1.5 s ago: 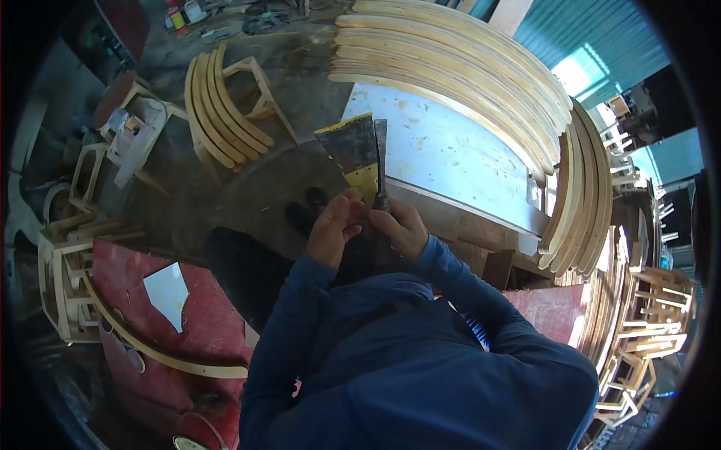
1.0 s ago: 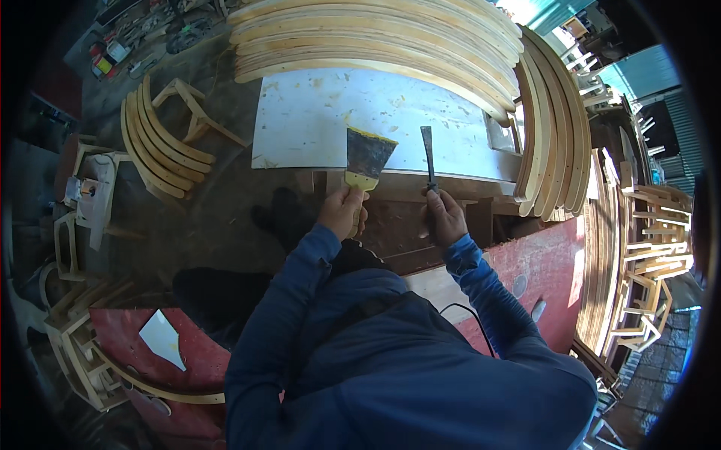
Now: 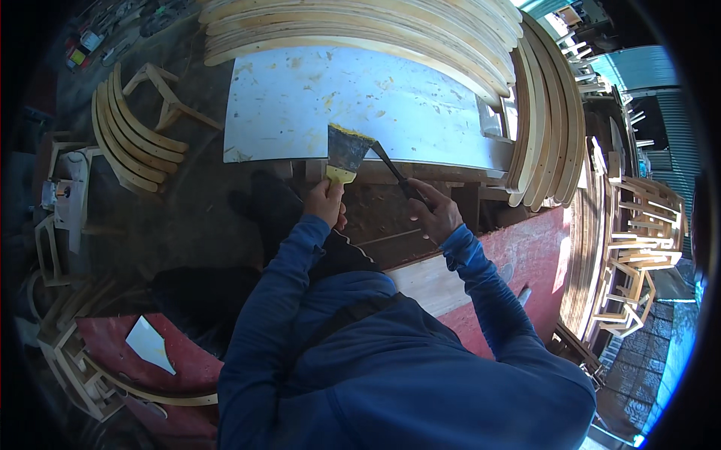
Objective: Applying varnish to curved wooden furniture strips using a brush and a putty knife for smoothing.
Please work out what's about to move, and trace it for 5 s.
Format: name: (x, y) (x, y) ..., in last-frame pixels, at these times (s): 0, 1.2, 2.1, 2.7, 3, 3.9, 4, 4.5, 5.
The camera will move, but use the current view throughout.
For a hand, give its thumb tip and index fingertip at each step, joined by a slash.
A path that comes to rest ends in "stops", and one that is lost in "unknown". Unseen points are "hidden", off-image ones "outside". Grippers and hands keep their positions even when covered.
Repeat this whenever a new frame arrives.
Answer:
wide putty knife with yellow handle: (342, 169) (336, 167) (330, 166) (330, 162) (324, 161) (328, 164) (331, 162) (330, 163) (290, 166)
narrow dark scraper: (400, 179) (401, 139) (383, 152) (364, 133) (374, 121) (377, 149) (379, 152) (352, 125) (452, 204)
left hand: (339, 183)/(342, 193) (331, 180)/(335, 190) (328, 183)/(332, 189) (326, 179)/(331, 185) (322, 181)/(322, 175) (318, 202)/(317, 165) (319, 200)/(319, 163) (323, 201)/(318, 166) (293, 203)/(276, 174)
right hand: (412, 204)/(412, 183) (414, 162)/(409, 146) (403, 164)/(397, 154) (378, 145)/(374, 136) (390, 140)/(389, 125) (392, 158)/(387, 147) (393, 159)/(388, 149) (369, 143)/(368, 134) (456, 226)/(463, 210)

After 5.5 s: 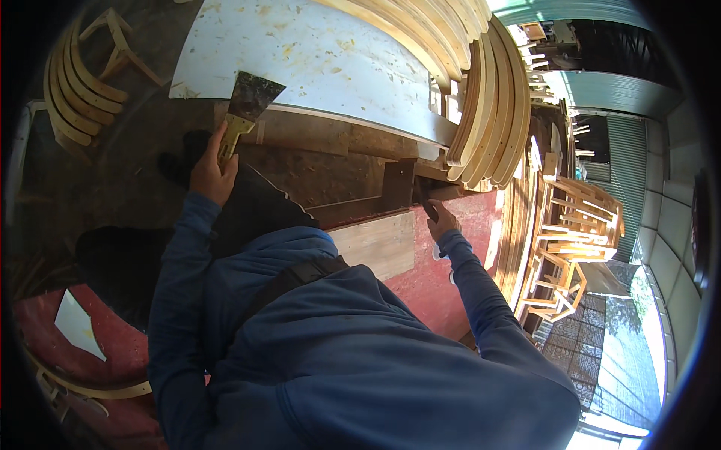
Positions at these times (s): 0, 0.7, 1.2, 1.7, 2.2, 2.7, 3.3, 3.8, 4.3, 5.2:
wide putty knife with yellow handle: (242, 117) (240, 117) (170, 101) (100, 260) (107, 292) (105, 268) (96, 289) (103, 307) (96, 329) (124, 433)
narrow dark scraper: (426, 202) (415, 274) hidden hidden hidden hidden hidden hidden hidden hidden
white angular palette board: (77, 324) (77, 324) (77, 324) (77, 324) (77, 324) (78, 341) outside stops
left hand: (234, 155)/(225, 120) (236, 156)/(223, 135) (198, 151)/(169, 134) (148, 346)/(128, 350) (111, 353)/(106, 360) (108, 337)/(108, 344) (144, 366)/(143, 376) outside outside outside
right hand: (430, 223)/(430, 204) (414, 293)/(419, 292) (235, 136)/(231, 127) (114, 294)/(113, 290) (136, 303)/(133, 296) (131, 276)/(132, 272) (120, 295)/(117, 286) (126, 310)/(122, 303) (100, 309)/(87, 306) (97, 435)/(92, 430)

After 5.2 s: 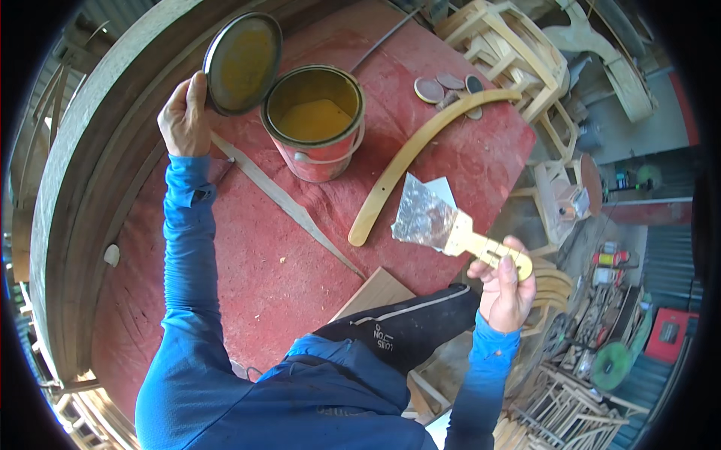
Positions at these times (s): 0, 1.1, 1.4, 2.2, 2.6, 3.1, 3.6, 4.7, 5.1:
wide putty knife with yellow handle: (454, 231) (320, 113) (344, 112) (359, 142) (354, 134) (345, 140) (349, 143) (471, 224) (457, 240)
round metal can lid: (242, 63) (263, 180) (263, 179) (258, 180) (258, 179) (259, 179) (259, 180) (251, 179) (246, 177)
left hand: (200, 81)/(205, 79) (228, 196)/(237, 193) (228, 196)/(237, 192) (225, 195)/(233, 192) (225, 195)/(233, 192) (225, 195)/(234, 191) (224, 195)/(233, 191) (220, 194)/(226, 188) (218, 191)/(224, 184)
right hand: (504, 256)/(504, 235) (318, 98)/(320, 87) (384, 86)/(383, 87) (401, 152)/(406, 144) (388, 161)/(385, 148) (388, 165)/(381, 144) (370, 176)/(382, 159) (478, 253)/(481, 238) (467, 263)/(469, 251)

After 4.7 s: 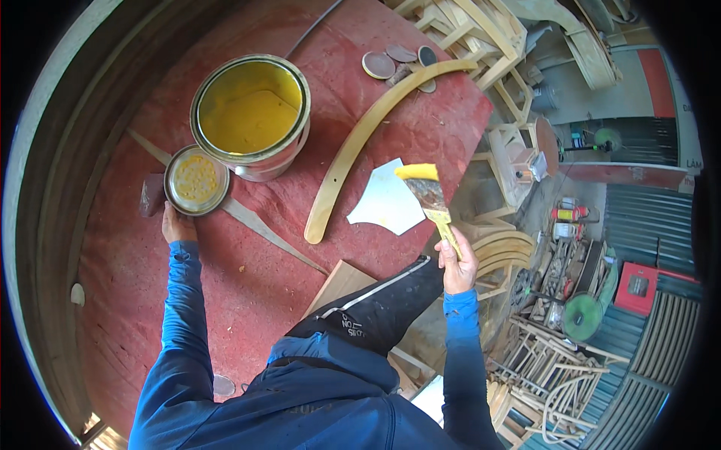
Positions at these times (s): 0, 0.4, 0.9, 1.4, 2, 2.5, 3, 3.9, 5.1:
wide putty knife with yellow handle: (435, 210) (420, 222) (411, 223) (415, 221) (429, 236) (430, 232) (431, 237) (437, 233) (484, 363)
round metal can lid: (197, 179) (193, 178) (190, 178) (190, 178) (187, 176) (114, 156) (246, 96) (248, 102) (248, 102)
curved wooden strip: (362, 130) (362, 130) (362, 130) (362, 130) (362, 130) (362, 130) (362, 130) (372, 113) (473, 228)
left hand: (168, 204)/(173, 195) (165, 201)/(170, 192) (161, 200)/(165, 192) (160, 200)/(165, 193) (160, 197)/(167, 189) (103, 190)/(101, 179) (236, 143)/(245, 128) (317, 221)/(298, 195) (366, 319)/(384, 295)
right hand: (444, 241)/(447, 224) (432, 245)/(433, 232) (423, 244)/(426, 229) (423, 244)/(428, 226) (440, 262)/(447, 247) (437, 259)/(430, 255) (433, 264)/(430, 256) (437, 262)/(431, 252) (477, 381)/(476, 375)

